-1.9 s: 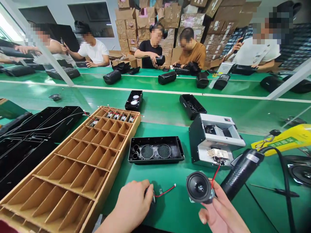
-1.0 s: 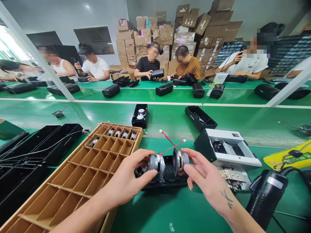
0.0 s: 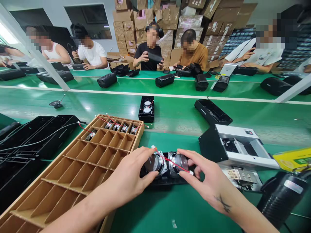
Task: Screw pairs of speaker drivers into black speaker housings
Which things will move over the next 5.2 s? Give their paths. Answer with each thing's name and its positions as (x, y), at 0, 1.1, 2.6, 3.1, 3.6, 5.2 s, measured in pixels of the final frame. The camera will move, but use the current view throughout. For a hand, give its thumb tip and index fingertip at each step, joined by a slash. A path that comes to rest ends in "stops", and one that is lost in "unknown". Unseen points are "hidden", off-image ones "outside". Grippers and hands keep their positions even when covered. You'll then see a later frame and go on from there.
round speaker driver with red wire: (155, 164) (156, 170) (157, 171) (177, 192) stops
round speaker driver with red wire: (178, 164) (177, 168) (176, 169) (197, 201) stops
black speaker housing: (166, 173) (166, 173) (166, 173) (170, 167) (168, 169) (186, 200)
black electric screwdriver: (282, 201) (282, 201) (282, 201) (282, 201) (290, 219) hidden
left hand: (153, 170)/(157, 152) (155, 178)/(157, 169) (154, 177)/(158, 169) (162, 188)/(169, 159) (162, 183)/(176, 168) (183, 223)/(197, 202)
right hand: (182, 169)/(177, 153) (178, 174)/(171, 163) (177, 173)/(171, 164) unknown

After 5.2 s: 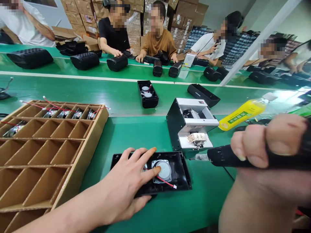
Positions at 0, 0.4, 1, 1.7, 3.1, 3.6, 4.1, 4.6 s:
black electric screwdriver: hidden (184, 150) (207, 131) (217, 126) hidden hidden hidden (106, 152)
left hand: (149, 194)/(161, 171) (148, 196)/(160, 170) (148, 191)/(162, 170) (147, 189)/(162, 169) (131, 192)/(160, 171) (133, 197)/(160, 177) (139, 202)/(159, 173) (140, 203)/(159, 173)

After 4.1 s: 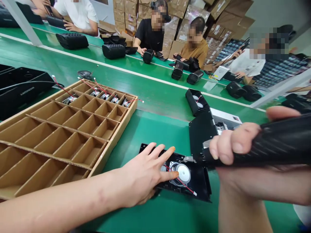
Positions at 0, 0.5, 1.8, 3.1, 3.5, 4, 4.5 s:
black electric screwdriver: (262, 144) (228, 132) (221, 130) hidden (241, 129) (227, 128) (214, 131)
left hand: (156, 193)/(180, 173) (157, 194)/(180, 173) (155, 193)/(179, 173) (157, 175)/(166, 163) (159, 176)/(166, 163) stops

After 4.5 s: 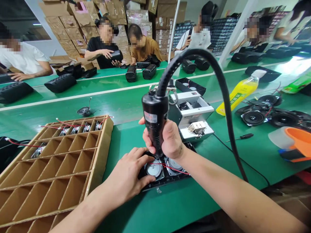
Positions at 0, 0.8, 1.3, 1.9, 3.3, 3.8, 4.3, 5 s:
black electric screwdriver: (155, 123) (216, 97) (259, 82) (300, 71) (134, 131) (131, 134) (183, 103) (263, 85)
right hand: (168, 121)/(145, 130) (246, 94)/(182, 87) outside/(234, 78) unknown

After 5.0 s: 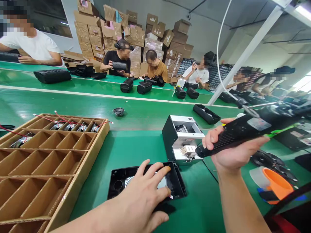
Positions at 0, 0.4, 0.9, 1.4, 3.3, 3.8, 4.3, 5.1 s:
black speaker housing: (147, 184) (149, 184) (149, 186) (151, 187) (149, 186) (150, 187) (152, 189) (151, 190)
black electric screwdriver: (243, 129) (245, 154) (212, 168) (205, 167) (235, 135) hidden hidden (179, 177)
left hand: (169, 220)/(169, 199) (155, 188)/(154, 195) (156, 200)/(161, 189) (156, 216)/(161, 188) (156, 212)/(161, 191) (143, 222)/(158, 186) (144, 218)/(157, 186) (146, 219)/(158, 187)
right hand: (275, 133)/(221, 122) outside/(251, 121) (264, 179)/(201, 149) (253, 178)/(197, 149) (285, 137)/(223, 122) unknown

